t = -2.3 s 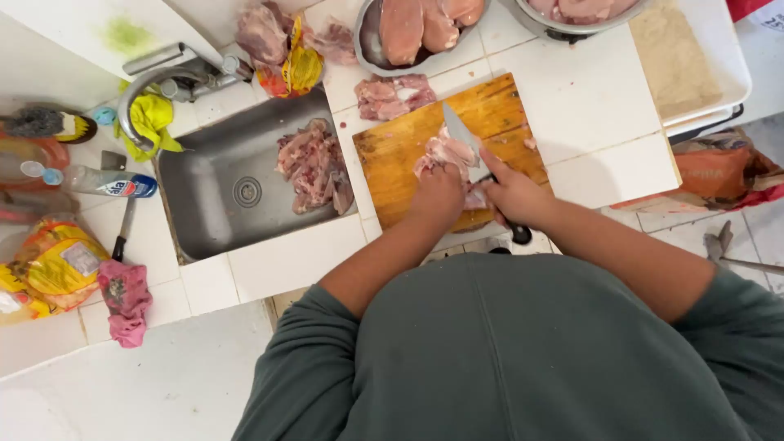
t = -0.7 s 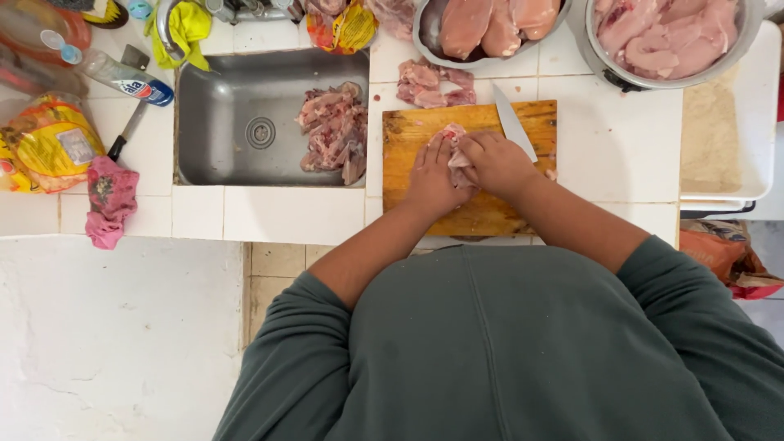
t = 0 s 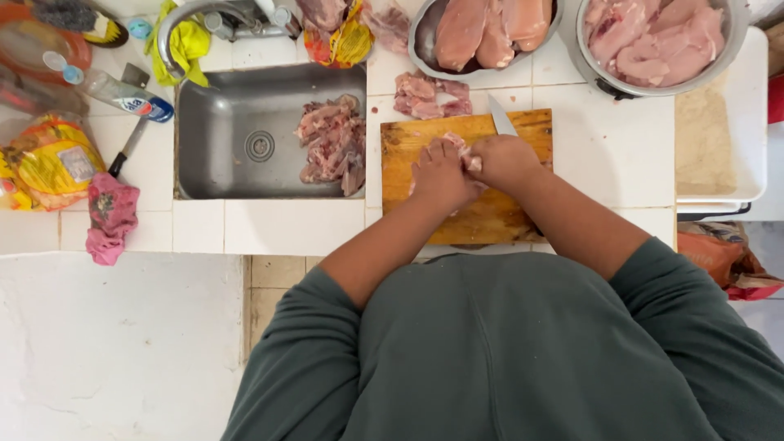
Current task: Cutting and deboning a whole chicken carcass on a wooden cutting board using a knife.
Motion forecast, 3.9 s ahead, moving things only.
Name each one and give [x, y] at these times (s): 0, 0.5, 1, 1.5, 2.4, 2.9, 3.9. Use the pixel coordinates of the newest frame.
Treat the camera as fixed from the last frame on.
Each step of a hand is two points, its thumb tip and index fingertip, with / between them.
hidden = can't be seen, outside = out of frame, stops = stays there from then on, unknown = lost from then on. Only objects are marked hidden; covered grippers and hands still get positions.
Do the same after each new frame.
large black-handled chef's knife: [505, 125] [505, 125] [505, 125] [505, 125] [505, 125] [565, 201] [503, 229]
raw chicken carcass: [456, 153] [469, 177] [459, 186] [427, 188] [439, 193] [451, 189] [463, 164]
small piece of raw chicken: [472, 162] [496, 156] [487, 180] [467, 97] [447, 100] hidden hidden
left hand: [481, 192]/[448, 142] [482, 199]/[453, 141] [464, 211]/[456, 153] [430, 192]/[409, 138] [423, 196]/[442, 177] [429, 178]/[434, 166] [453, 162]/[442, 157]
right hand: [469, 168]/[479, 159] [482, 160]/[483, 168] [489, 160]/[488, 174] [470, 110]/[470, 107] [527, 220]/[553, 190] [548, 223]/[556, 207] [492, 251]/[498, 208]

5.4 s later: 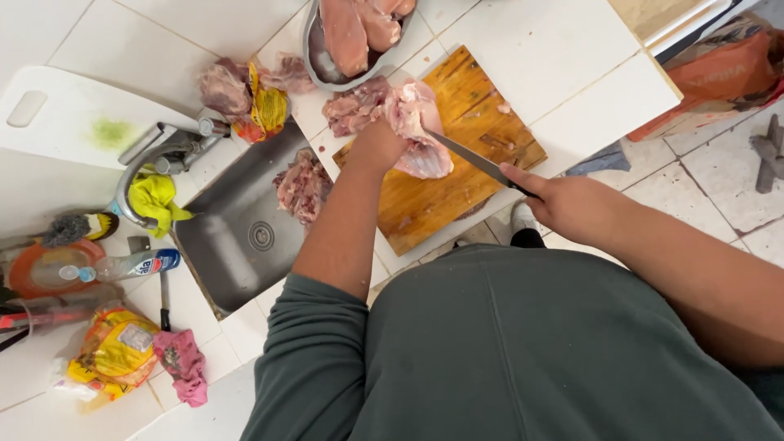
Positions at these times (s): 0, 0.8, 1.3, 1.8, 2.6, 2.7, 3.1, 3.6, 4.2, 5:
large black-handled chef's knife: [483, 164] [476, 198] [478, 173] [477, 199] [479, 167] [481, 168] [482, 160] [500, 145] [493, 135] [473, 147]
raw chicken carcass: [416, 127] [419, 130] [422, 129] [421, 122] [421, 124] [422, 125] [424, 126] [429, 133] [430, 133] [433, 127]
left hand: [406, 141]/[392, 136] [405, 138]/[397, 136] [409, 141]/[401, 137] [409, 141]/[397, 136] [410, 145]/[396, 138] [403, 144]/[395, 140] [399, 133]/[398, 128] [397, 130]/[396, 132] stops
right hand: [531, 206]/[504, 167] [529, 230]/[497, 197] [530, 217]/[507, 177] [530, 236]/[508, 203] [528, 212]/[507, 175] [532, 212]/[512, 174] [535, 190]/[506, 159] [544, 134]/[513, 131] [531, 122]/[509, 124] [499, 141]/[480, 144]

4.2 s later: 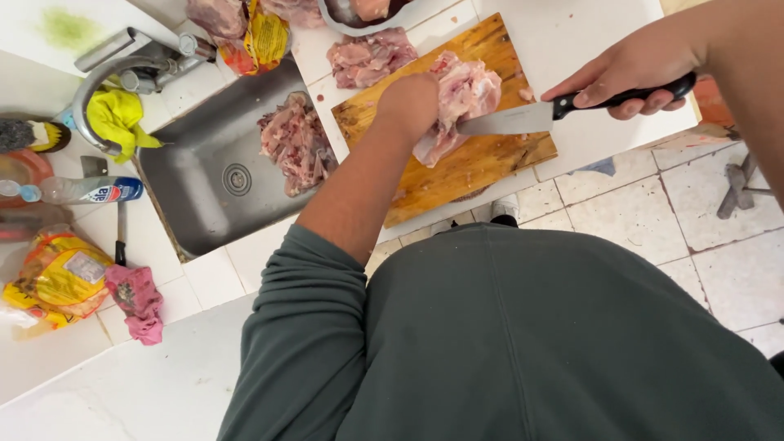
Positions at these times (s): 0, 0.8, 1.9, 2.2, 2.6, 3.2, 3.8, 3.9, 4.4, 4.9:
large black-handled chef's knife: [541, 115] [518, 125] [538, 172] [541, 170] [553, 179] [518, 175] [517, 180] [519, 190] [535, 180] [514, 202]
raw chicken carcass: [458, 100] [461, 94] [467, 91] [468, 90] [459, 89] [447, 88] [444, 89] [445, 88] [448, 94] [442, 97]
left hand: [427, 92]/[424, 96] [428, 87]/[427, 89] [466, 114]/[472, 105] [474, 120]/[471, 115] [471, 119]/[461, 119] [457, 110]/[455, 110] [452, 116]/[451, 116] [451, 116]/[450, 114] [445, 127]/[453, 120] [446, 125]/[452, 118]
right hand: [585, 106]/[555, 105] [547, 122]/[521, 122] [571, 214]/[553, 171] [570, 218]/[556, 174] [579, 232]/[569, 183] [543, 219]/[532, 175] [539, 218]/[521, 173] [548, 228]/[528, 187] [559, 227]/[548, 180] [539, 237]/[521, 197]

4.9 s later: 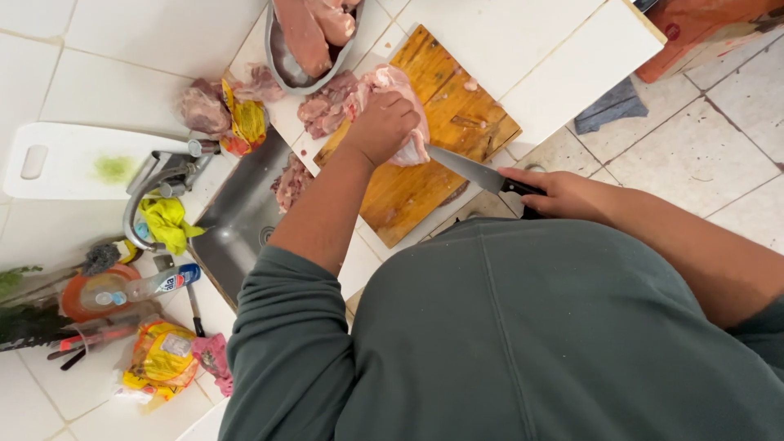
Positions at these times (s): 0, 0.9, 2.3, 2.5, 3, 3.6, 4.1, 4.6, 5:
large black-handled chef's knife: [486, 178] [516, 177] [493, 165] [487, 166] [464, 163] [476, 186] [450, 149] [469, 181] [483, 172]
raw chicken carcass: [397, 105] [388, 104] [380, 104] [386, 105] stops
left hand: [411, 128]/[412, 121] [411, 164]/[414, 163] [397, 151]/[384, 153] [406, 144]/[401, 155] [417, 138]/[414, 147] [411, 137]/[411, 146] [412, 144]/[415, 150] [413, 142]/[413, 147] [390, 145]/[393, 151]
right hand: [520, 204]/[493, 170] [561, 210]/[533, 176] [530, 202]/[511, 163] [521, 206]/[504, 164] [493, 205]/[479, 160] [511, 228]/[492, 184] [478, 197]/[467, 152] [502, 229]/[483, 183] [513, 221]/[497, 172]

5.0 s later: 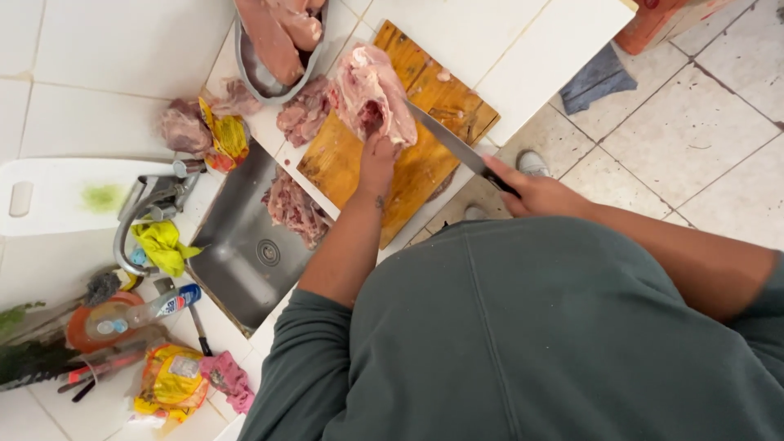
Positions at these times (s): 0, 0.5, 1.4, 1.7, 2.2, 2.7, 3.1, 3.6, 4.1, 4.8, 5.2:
large black-handled chef's knife: [467, 156] [458, 161] [507, 120] [470, 132] [449, 97] [434, 108] [448, 96] [445, 100] [424, 110] [516, 65] [486, 109]
raw chicken carcass: [371, 96] [376, 99] [395, 109] [395, 109] [398, 103] [401, 112] [409, 109] [402, 116] [397, 117] [421, 111] [422, 109]
left hand: [376, 139]/[379, 144] [407, 135]/[407, 138] [405, 136]/[368, 100] [388, 141]/[370, 97] [390, 127]/[379, 85] [425, 133]/[397, 95] [398, 128]/[401, 95] [390, 90]/[405, 93] [396, 95]/[402, 89] [424, 112]/[376, 86] [426, 105]/[382, 82]
right hand: [503, 202]/[481, 153] [496, 208]/[474, 163] [567, 158]/[531, 118] [545, 142]/[504, 123] [526, 82]/[467, 89] [500, 100]/[447, 106] [529, 81]/[465, 89] [535, 69]/[464, 92] [501, 84]/[443, 102] [572, 101]/[580, 88] [541, 146]/[538, 135]

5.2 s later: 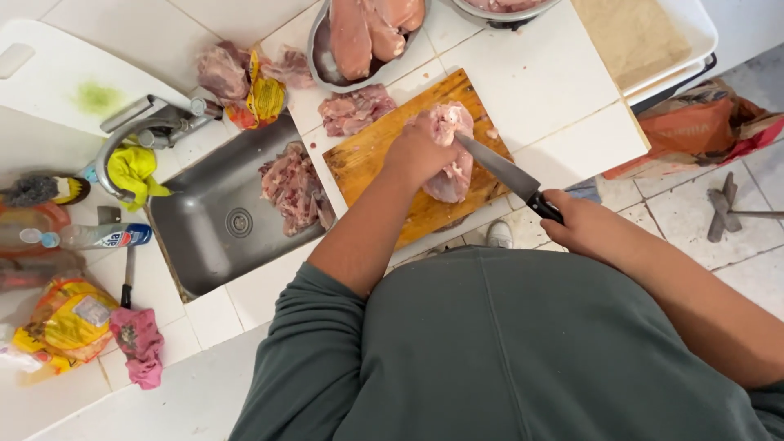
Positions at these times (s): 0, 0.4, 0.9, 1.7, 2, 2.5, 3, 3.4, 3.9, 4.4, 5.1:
large black-handled chef's knife: [512, 176] [508, 172] [501, 162] [488, 158] [475, 140] [477, 62] [532, 130] [509, 166] [507, 162] [487, 162] [490, 163]
raw chicken carcass: [450, 152] [455, 149] [457, 151] [460, 154] [459, 154] [463, 158] [449, 163] [441, 169] [452, 164] [468, 157] [466, 155]
left hand: [456, 150]/[423, 112] [460, 147]/[430, 111] [456, 152]/[432, 114] [459, 157]/[436, 121] [459, 160]/[438, 123] [456, 166]/[443, 124] [459, 153]/[441, 118] [442, 152]/[443, 125] [443, 143]/[434, 123] [454, 135]/[439, 118] [446, 135]/[434, 124]
right hand: [547, 226]/[545, 216] [534, 220]/[538, 194] [527, 205]/[529, 187] [498, 195]/[507, 198] [488, 177]/[502, 175] [490, 116]/[506, 104] [553, 176]/[553, 167] [538, 218]/[541, 204] [525, 219]/[524, 171] [514, 222]/[505, 175] [519, 224]/[510, 178]

